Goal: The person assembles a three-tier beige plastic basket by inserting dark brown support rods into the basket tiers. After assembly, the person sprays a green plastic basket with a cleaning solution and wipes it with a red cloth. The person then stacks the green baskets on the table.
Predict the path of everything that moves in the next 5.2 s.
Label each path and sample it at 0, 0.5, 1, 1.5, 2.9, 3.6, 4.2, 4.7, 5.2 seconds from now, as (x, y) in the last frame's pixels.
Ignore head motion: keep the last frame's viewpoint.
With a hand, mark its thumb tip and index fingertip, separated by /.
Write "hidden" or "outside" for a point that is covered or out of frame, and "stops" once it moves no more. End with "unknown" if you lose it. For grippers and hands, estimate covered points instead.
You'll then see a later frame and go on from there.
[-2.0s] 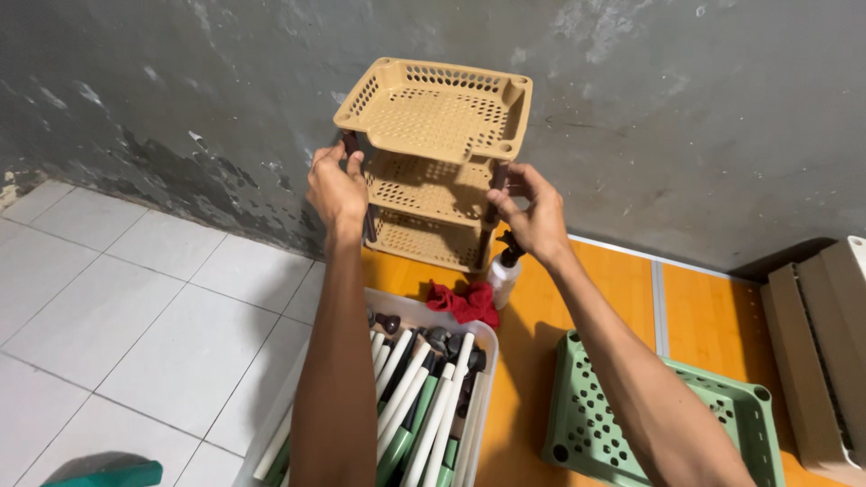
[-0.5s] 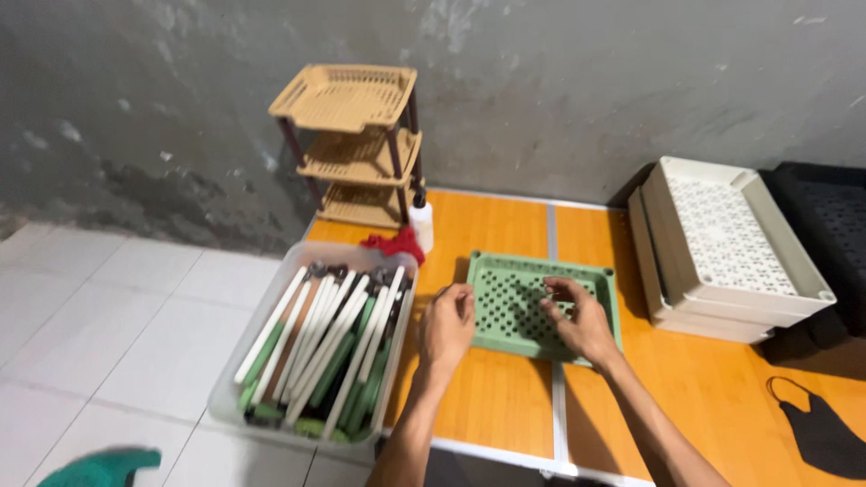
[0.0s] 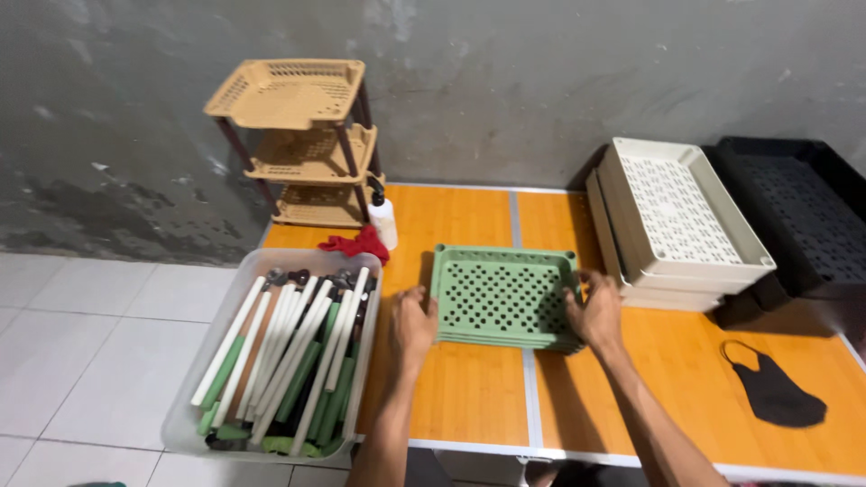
single green plastic basket: (503, 303) (504, 304) (503, 303) (498, 276) (503, 271) (492, 254) (485, 247) (487, 259) (489, 255)
nested green plastic baskets: (503, 294) (505, 296) (503, 297) (514, 266) (534, 269) (515, 248) (513, 245) (496, 238) (484, 229)
left hand: (433, 301)/(422, 290) (444, 283)/(433, 280) (447, 253)/(432, 261) (460, 208)/(457, 204) (516, 227)/(500, 182) (509, 208)/(493, 172) (502, 280)/(500, 250) (449, 234)/(438, 226) (410, 274)/(409, 274)
right hand: (569, 293)/(580, 274) (566, 280)/(584, 271) (555, 259)/(568, 251) (549, 257)/(555, 256) (518, 199)/(510, 187) (511, 290)/(516, 266) (515, 282)/(508, 257) (590, 253)/(569, 248) (563, 229)/(582, 212)

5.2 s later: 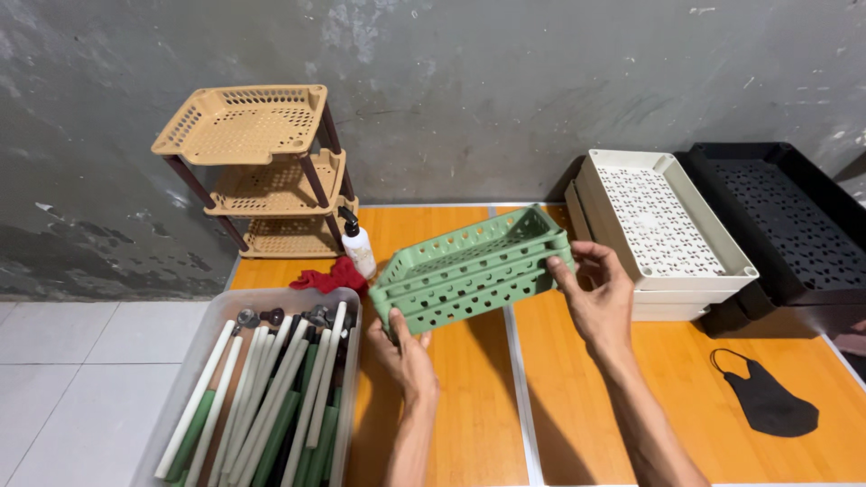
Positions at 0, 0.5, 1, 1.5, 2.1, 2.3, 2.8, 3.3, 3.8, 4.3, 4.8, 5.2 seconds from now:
single green plastic basket: (475, 287) (508, 289) (521, 272) (507, 279) (525, 280) (526, 278) (525, 287) (491, 265) (489, 271) (493, 270) (513, 301) (509, 298)
nested green plastic baskets: (468, 260) (489, 266) (495, 269) (479, 277) (488, 280) (491, 276) (487, 288) (447, 273) (440, 278) (442, 273) (471, 269) (470, 270)
left hand: (393, 315)/(392, 314) (440, 341)/(436, 346) (497, 316)/(464, 250) (488, 298)/(491, 254) (480, 329)/(498, 300) (478, 326)/(500, 299) (480, 324)/(507, 295) (432, 297)/(425, 268) (420, 316)/(415, 289) (432, 305)/(431, 274) (434, 331)/(432, 316) (436, 342)/(423, 333)
right hand: (553, 263)/(570, 243) (545, 249)/(556, 225) (503, 291)/(503, 260) (499, 305)/(496, 273) (498, 209)/(494, 203) (507, 196)/(503, 190) (526, 186)/(516, 180) (543, 276)/(527, 285) (544, 251)/(528, 265) (546, 257)/(535, 264) (578, 207)/(566, 203) (577, 194)/(554, 189)

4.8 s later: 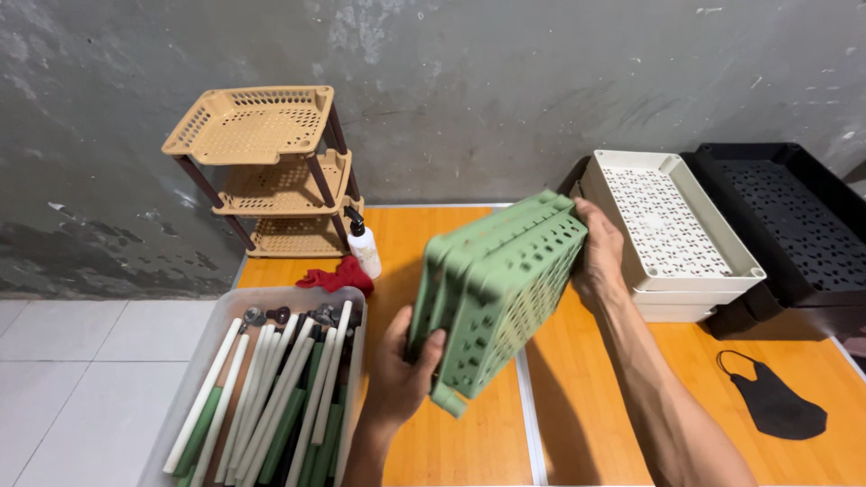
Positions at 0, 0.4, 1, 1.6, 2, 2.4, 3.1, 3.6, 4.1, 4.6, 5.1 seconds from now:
single green plastic basket: (518, 300) (514, 297) (540, 305) (616, 346) (602, 344) (598, 321) (578, 312) (589, 304) (568, 313) (557, 337) (524, 281)
nested green plastic baskets: (476, 268) (474, 270) (478, 271) (485, 249) (460, 203) (435, 164) (430, 173) stops
left hand: (439, 329)/(438, 315) (441, 340)/(428, 332) (447, 330)/(434, 319) (499, 298)/(494, 274) (461, 278)/(471, 267) (431, 238)/(440, 228) (429, 236)/(434, 225) (444, 244)/(438, 226) (470, 239)/(466, 243) (509, 292)/(512, 294) (435, 271)/(433, 266)
right hand: (584, 207)/(572, 202) (582, 193)/(559, 189) (588, 199)/(564, 199) (606, 219)/(576, 227) (581, 234)/(556, 239) (568, 233)/(545, 238) (555, 240)/(533, 243) (542, 231)/(522, 232) (547, 246)/(531, 249) (542, 264)/(528, 269) (607, 253)/(586, 263)

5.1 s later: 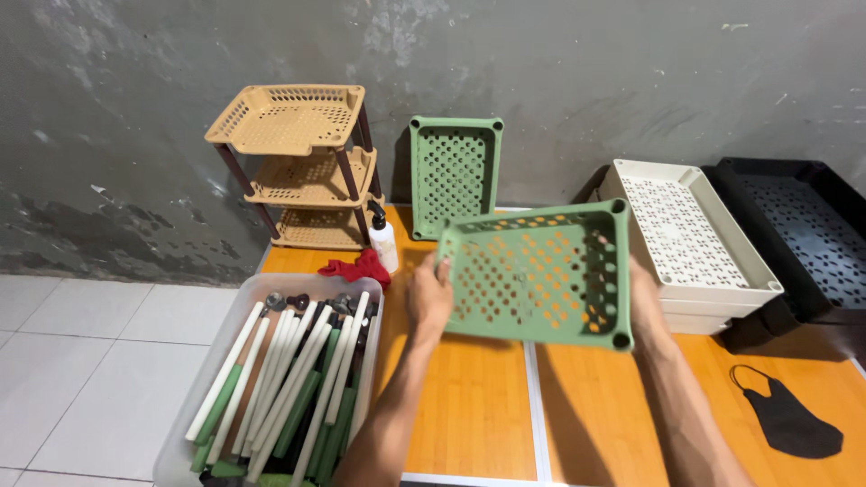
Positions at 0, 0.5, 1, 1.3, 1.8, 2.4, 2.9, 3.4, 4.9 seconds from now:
single green plastic basket: (533, 277) (497, 300) (500, 315) (501, 315) (501, 301) (516, 294) (516, 298) (509, 269) (483, 184)
white spray bottle with black nozzle: (383, 241) (383, 241) (383, 241) (383, 241) (383, 241) (383, 241) (389, 226) (516, 208) (576, 323)
left hand: (447, 263)/(446, 259) (426, 294)/(428, 290) (432, 303)/(429, 293) (436, 303)/(431, 297) (434, 293)/(429, 289) (445, 289)/(433, 287) (440, 289)/(427, 289) (433, 262)/(435, 259) (388, 186)/(409, 196)
right hand: (617, 253)/(595, 263) (565, 280)/(558, 286) (564, 298)/(560, 302) (567, 303)/(561, 307) (524, 259)/(536, 242) (382, 228)/(397, 204) (384, 207)/(390, 196) (516, 140)/(502, 135) (577, 231)/(559, 267)

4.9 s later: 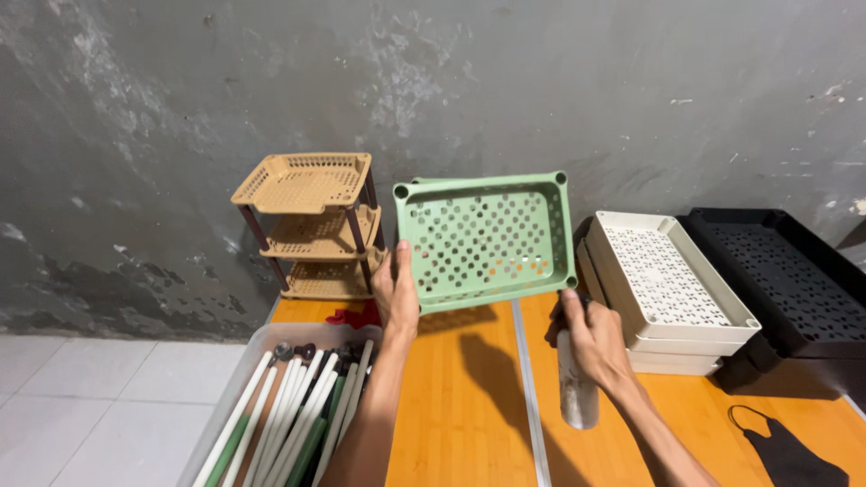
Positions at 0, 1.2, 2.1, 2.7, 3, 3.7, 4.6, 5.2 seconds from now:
single green plastic basket: (484, 241) (466, 247) (494, 259) (529, 268) (534, 271) (519, 282) (486, 287) (483, 281)
white spray bottle with black nozzle: (575, 368) (574, 311) (565, 339) stops
red cloth: (356, 317) (356, 317) (356, 317) (356, 317) (368, 323) (391, 231) (571, 237) (497, 240)
left hand: (400, 243)/(418, 251) (384, 257)/(402, 259) (404, 258)/(422, 261) (404, 273)/(403, 293) (394, 302)/(356, 309) (400, 256)/(387, 236) (539, 253)/(578, 218) (517, 271)/(475, 226)
right hand: (570, 282)/(556, 315) (582, 273)/(588, 276) (608, 250)/(581, 247) (621, 267)/(593, 268) (627, 267)/(596, 269) (615, 280)/(589, 278) (593, 277)/(574, 267) (589, 272)/(563, 276)

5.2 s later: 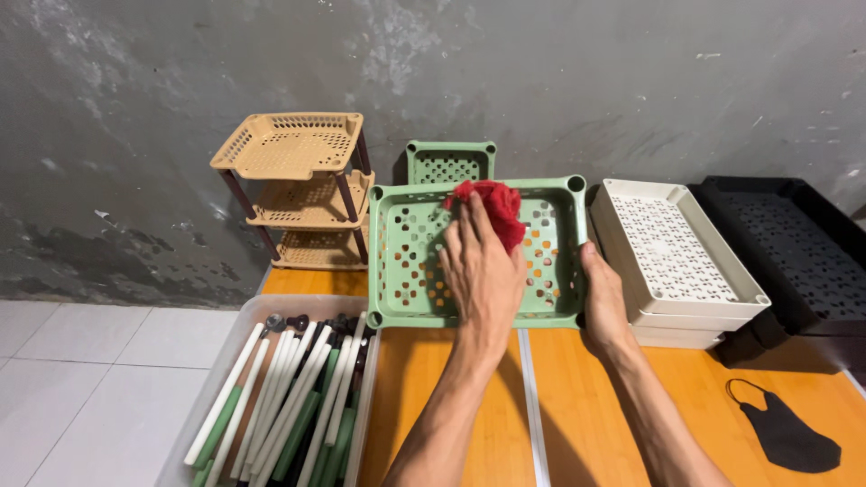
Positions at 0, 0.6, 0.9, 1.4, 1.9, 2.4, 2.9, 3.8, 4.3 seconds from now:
single green plastic basket: (476, 254) (463, 260) (492, 239) (485, 244) (490, 247) (492, 248) (473, 263) (493, 253) (497, 252)
red cloth: (492, 212) (541, 233) (568, 286) (557, 285) (521, 287) (452, 284) (526, 232) (416, 227) (418, 225)
left hand: (513, 245)/(468, 195) (531, 258)/(541, 202) (544, 297)/(578, 272) (556, 312)/(546, 296) (539, 307)/(536, 290) (456, 304)/(448, 291) (493, 264)/(518, 219) (406, 245)/(397, 209) (429, 264)/(407, 211)
right hand: (590, 246)/(561, 250) (582, 249)/(555, 243) (607, 238)/(574, 242) (597, 241)/(567, 243) (599, 245)/(576, 237) (600, 244)/(572, 245) (587, 248)/(561, 254) (598, 251)/(575, 239) (600, 246)/(570, 250)

